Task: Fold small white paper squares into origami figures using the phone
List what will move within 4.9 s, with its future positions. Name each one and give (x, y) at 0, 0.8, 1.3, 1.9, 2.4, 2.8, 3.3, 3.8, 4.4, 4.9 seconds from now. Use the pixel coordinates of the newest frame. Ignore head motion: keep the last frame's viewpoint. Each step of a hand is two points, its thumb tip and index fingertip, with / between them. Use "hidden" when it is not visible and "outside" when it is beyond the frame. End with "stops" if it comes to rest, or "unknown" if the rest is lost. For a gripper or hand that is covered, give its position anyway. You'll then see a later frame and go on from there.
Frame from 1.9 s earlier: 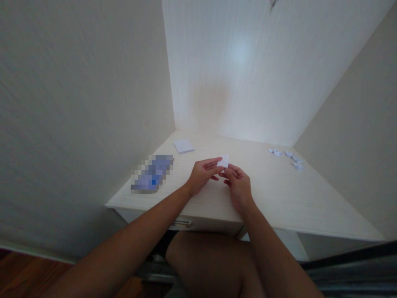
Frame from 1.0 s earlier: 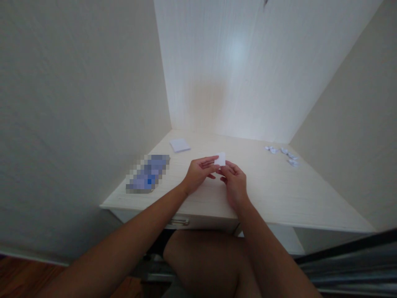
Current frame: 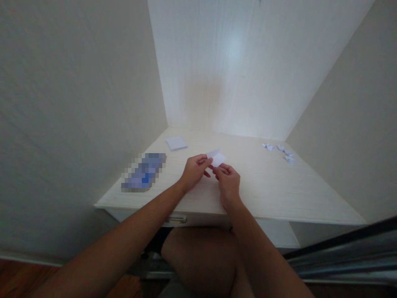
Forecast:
small white folded paper: (216, 158) (208, 179) (201, 183) (202, 184) stops
left hand: (214, 159)/(214, 161) (203, 181)/(202, 173) (200, 179)/(198, 175) (201, 180)/(205, 180) (195, 187)/(207, 181) (196, 191)/(208, 181) (195, 193)/(207, 180) (196, 192)/(208, 180) (197, 190)/(209, 180) (195, 198)/(205, 183)
right hand: (213, 167)/(217, 165) (216, 179)/(215, 172) (206, 189)/(201, 186) (208, 190)/(201, 185) (209, 187)/(204, 185) (210, 184)/(204, 184) (210, 185)/(203, 185) (210, 186)/(203, 188) (210, 187)/(203, 186) (208, 189)/(205, 192)

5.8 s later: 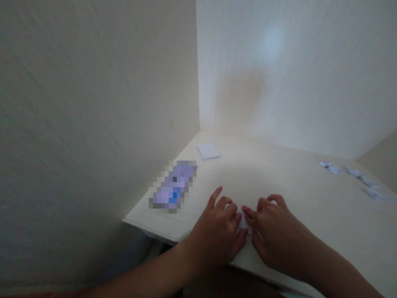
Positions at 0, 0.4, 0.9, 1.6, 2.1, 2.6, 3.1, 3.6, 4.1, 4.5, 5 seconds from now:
left hand: (246, 231)/(242, 223) (244, 235)/(245, 222) (242, 235)/(244, 226) (245, 247)/(244, 233) (244, 241)/(244, 230) (242, 234)/(249, 224) (241, 228)/(249, 223) (241, 229)/(248, 222) (242, 228)/(249, 223) (240, 228)/(249, 222) (237, 231)/(254, 218)
right hand: (256, 229)/(248, 221) (253, 224)/(244, 220) (256, 217)/(255, 202) (246, 208)/(244, 196) (249, 209)/(245, 208) (258, 217)/(249, 215) (253, 216)/(246, 218) (256, 225)/(246, 225) (260, 224)/(248, 222) (260, 228)/(249, 223) (261, 231)/(248, 227)

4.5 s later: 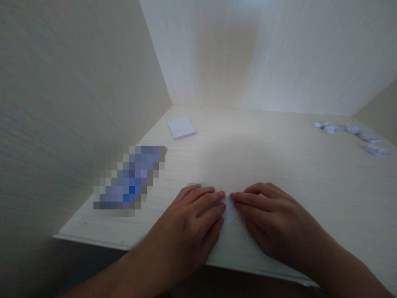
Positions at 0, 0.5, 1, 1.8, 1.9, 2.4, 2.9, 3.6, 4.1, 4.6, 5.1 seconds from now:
small white folded paper: (229, 209) (230, 211) (230, 209) (232, 211) (233, 213) (238, 212) (239, 214) (232, 218) (231, 217) (232, 222) (231, 231)
left hand: (220, 218)/(232, 208) (216, 222)/(238, 203) (214, 222)/(239, 206) (234, 259)/(239, 206) (235, 260)/(239, 207) (243, 264)/(235, 216) (240, 282)/(238, 214) (241, 282)/(239, 212) (245, 280)/(236, 208) (253, 279)/(238, 206) (251, 296)/(238, 206)
right hand: (245, 214)/(232, 210) (246, 217)/(231, 215) (245, 217)/(230, 209) (249, 220)/(228, 205) (250, 220)/(226, 203) (268, 231)/(244, 200) (254, 243)/(245, 204) (245, 214)/(230, 196) (246, 214)/(233, 193) (246, 222)/(234, 194) (245, 218)/(235, 192)

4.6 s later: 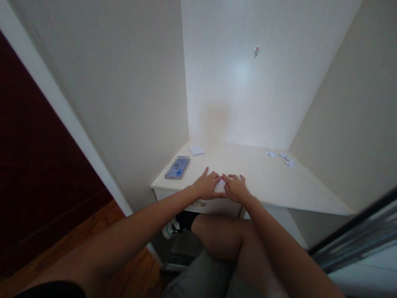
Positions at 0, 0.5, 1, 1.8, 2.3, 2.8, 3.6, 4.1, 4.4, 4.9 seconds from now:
small white folded paper: (220, 185) (220, 190) (218, 179) (230, 171) (228, 190) (223, 189) stops
left hand: (227, 198)/(223, 180) (226, 204)/(223, 180) (224, 177)/(222, 175) (231, 174)/(221, 171) (231, 194)/(222, 194) (224, 194)/(216, 195) (225, 192)/(214, 191) stops
right hand: (226, 186)/(222, 177) (226, 184)/(222, 177) (227, 184)/(222, 175) (238, 175)/(238, 170) (235, 191)/(231, 188) (229, 193)/(226, 184) (230, 192)/(227, 183) (230, 191)/(227, 181) (230, 192)/(228, 183) (227, 190)/(228, 186)

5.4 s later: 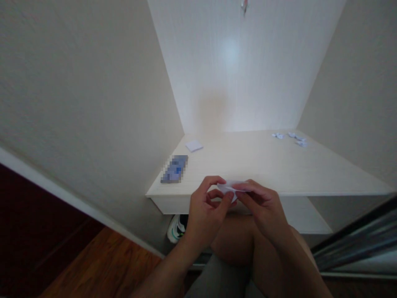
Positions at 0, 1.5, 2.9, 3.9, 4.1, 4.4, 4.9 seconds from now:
small white folded paper: (231, 189) (233, 186) (235, 194) (231, 192) (230, 194) stops
left hand: (236, 195)/(224, 186) (234, 187)/(225, 179) (231, 195)/(224, 175) (224, 192)/(216, 177) (224, 193)/(218, 176) (228, 198)/(225, 179) (224, 195)/(216, 180)
right hand: (236, 194)/(233, 190) (235, 190)/(244, 173) (235, 194)/(239, 185) (239, 193)/(242, 182) (240, 193)/(242, 186) stops

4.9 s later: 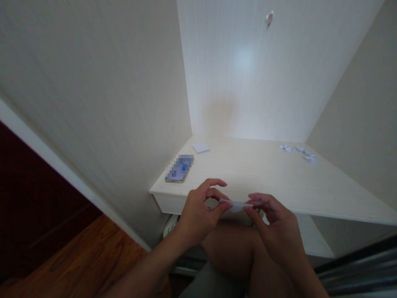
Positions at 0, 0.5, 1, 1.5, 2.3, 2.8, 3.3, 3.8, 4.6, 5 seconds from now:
small white folded paper: (236, 205) (240, 209) (243, 198) (249, 195) (247, 192) (258, 184) (260, 181) (263, 180) (273, 182) (280, 184)
left hand: (232, 204)/(225, 186) (236, 206)/(228, 187) (240, 197)/(231, 179) (245, 198)/(246, 195) (247, 196)/(249, 190) (256, 186)/(260, 182) (259, 179)/(260, 179) (263, 178)/(263, 182) (270, 179)/(268, 181) (274, 179)/(272, 182)
right hand: (247, 207)/(249, 197) (243, 207)/(245, 198) (249, 197)/(255, 189) (256, 198)/(260, 198) (252, 197)/(252, 188) (263, 188)/(260, 183) (268, 181)/(265, 184) (269, 181)/(268, 177) (278, 182)/(278, 175) (285, 183)/(287, 173)

